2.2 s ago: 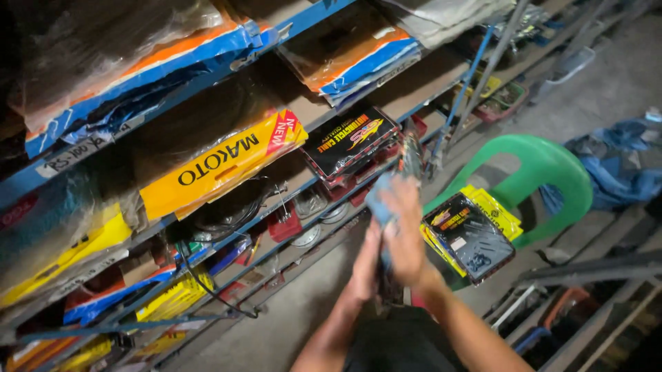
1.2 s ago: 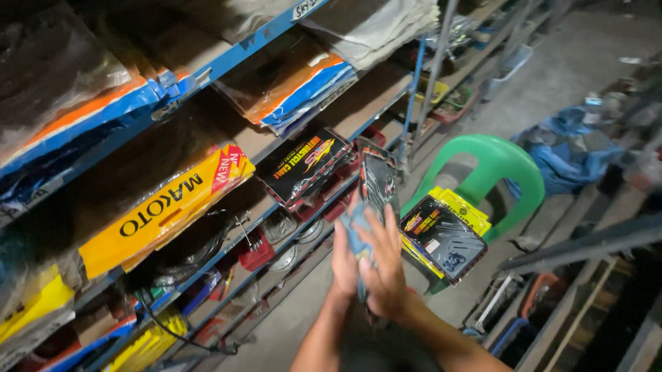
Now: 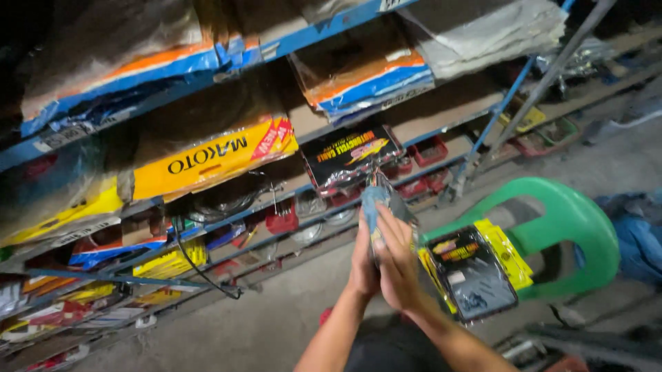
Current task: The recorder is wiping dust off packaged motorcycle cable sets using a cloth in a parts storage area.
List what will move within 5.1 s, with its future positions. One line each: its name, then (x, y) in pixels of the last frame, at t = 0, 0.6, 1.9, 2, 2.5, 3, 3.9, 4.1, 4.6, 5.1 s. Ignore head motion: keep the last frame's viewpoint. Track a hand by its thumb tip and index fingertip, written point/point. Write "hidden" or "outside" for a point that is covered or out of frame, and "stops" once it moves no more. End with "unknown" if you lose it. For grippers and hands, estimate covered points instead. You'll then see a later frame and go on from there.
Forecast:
black motorcycle cable packet: (398, 227) (334, 248) (416, 226) (415, 237) (400, 248) (355, 270) (340, 297) (338, 299) (398, 252) (411, 209)
small blue cloth: (373, 210) (298, 254) (379, 208) (386, 200) (403, 204) (362, 216) (348, 258) (373, 252) (422, 227) (434, 229)
left hand: (365, 217)/(368, 196) (295, 245)/(311, 209) (364, 236)/(379, 219) (370, 234)/(391, 214) (399, 251)/(390, 200) (338, 256)/(357, 223) (327, 272)/(355, 244) (321, 287)/(363, 246) (413, 279)/(396, 213) (397, 239)/(391, 208)
right hand: (380, 245)/(377, 210) (307, 305)/(303, 242) (375, 241)/(373, 214) (383, 223)/(383, 200) (396, 225)/(397, 203) (358, 227)/(373, 193) (345, 268)/(378, 229) (364, 265)/(395, 223) (402, 268)/(440, 202) (425, 250)/(434, 212)

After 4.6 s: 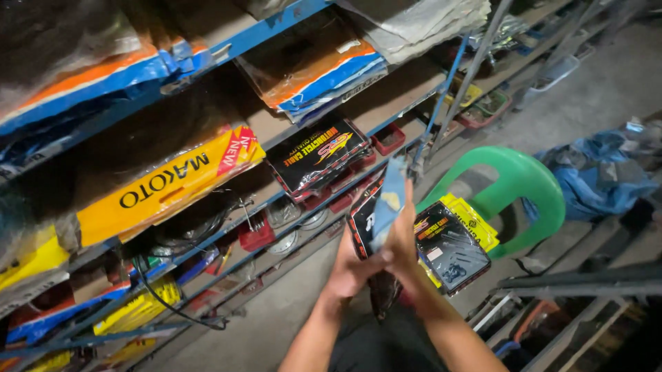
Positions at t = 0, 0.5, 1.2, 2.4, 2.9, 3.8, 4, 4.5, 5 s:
black motorcycle cable packet: (372, 232) (375, 189) (376, 188) (384, 192) (371, 200) (348, 244) (355, 221) (393, 223) (382, 217)
small blue cloth: (389, 202) (401, 203) (437, 240) (367, 139) (347, 134) (325, 172) (311, 198) (366, 183) (352, 213)
left hand: (393, 253)/(363, 196) (369, 221)/(356, 193) (350, 231)/(356, 195) (338, 195)/(347, 192) (331, 202)/(339, 197) (315, 231)/(327, 235) (313, 216)/(329, 221) (354, 223)/(367, 227) (346, 232)/(352, 223)
right hand: (380, 245)/(401, 174) (397, 224)/(398, 187) (439, 210)/(446, 193) (364, 175)/(370, 125) (350, 170)/(340, 137) (315, 190)/(324, 178) (317, 224)/(313, 194) (366, 203)/(365, 176) (360, 250)/(349, 219)

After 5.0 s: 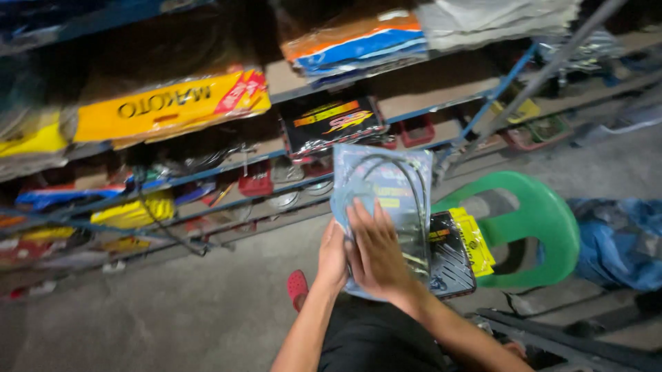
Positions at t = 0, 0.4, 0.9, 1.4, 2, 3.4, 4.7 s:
black motorcycle cable packet: (385, 219) (353, 212) (315, 232) (330, 243) (332, 256) (375, 228) (374, 219)
small blue cloth: (354, 204) (332, 220) (338, 188) (291, 220) (329, 178) (428, 183) (442, 200)
left hand: (341, 220)/(353, 213) (308, 216)/(323, 213) (270, 225)/(282, 220) (290, 239)/(304, 228) (320, 239)/(325, 246) (354, 232)/(354, 225) (347, 203)/(347, 207)
right hand: (347, 244)/(348, 209) (323, 260)/(319, 232) (329, 222)/(330, 190) (284, 254)/(285, 218) (328, 214)/(327, 188) (421, 181)/(418, 195) (439, 199)/(439, 214)

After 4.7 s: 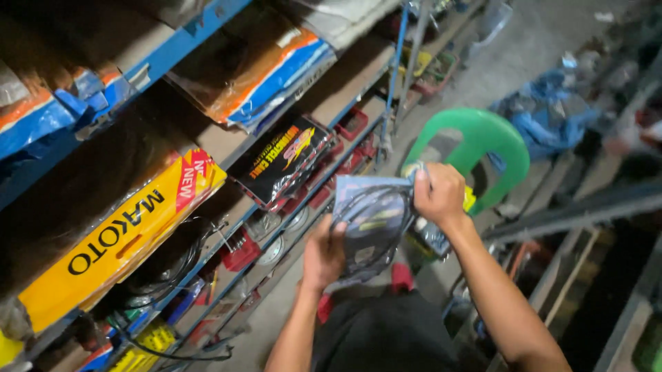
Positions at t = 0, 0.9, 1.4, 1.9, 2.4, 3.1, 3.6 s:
black motorcycle cable packet: (374, 225) (364, 236) (334, 262) (334, 266) (357, 233) (363, 219) (309, 225)
small blue cloth: (416, 173) (353, 190) (339, 215) (363, 219) (416, 169) (408, 160) (400, 184)
left hand: (344, 227)/(345, 231) (352, 230)/(349, 244) (317, 255)/(315, 263) (315, 258)/(318, 257) (319, 228)/(327, 228) (313, 227)/(319, 220) (282, 235)/(287, 213)
right hand: (414, 173)/(421, 185) (361, 184)/(362, 187) (340, 212)/(349, 218) (360, 220)/(368, 224) (416, 166)/(414, 180) (391, 167)/(387, 168) (393, 200)/(397, 184)

